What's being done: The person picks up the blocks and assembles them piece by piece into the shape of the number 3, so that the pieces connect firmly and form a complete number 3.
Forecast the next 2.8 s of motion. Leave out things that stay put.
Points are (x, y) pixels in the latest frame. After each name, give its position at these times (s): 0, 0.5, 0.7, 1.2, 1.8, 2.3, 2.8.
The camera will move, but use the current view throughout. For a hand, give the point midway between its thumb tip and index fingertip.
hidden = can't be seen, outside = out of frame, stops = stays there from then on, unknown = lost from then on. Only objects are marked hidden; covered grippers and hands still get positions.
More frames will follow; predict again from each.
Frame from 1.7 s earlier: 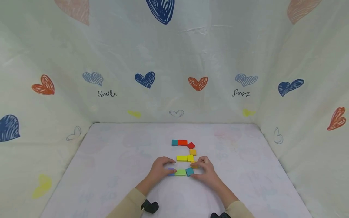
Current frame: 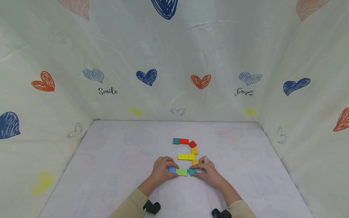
left hand: (177, 174) (177, 174) (175, 173) (170, 173) (168, 173) (168, 175) (168, 177)
right hand: (190, 173) (190, 172) (189, 173) (189, 172) (183, 176) stops

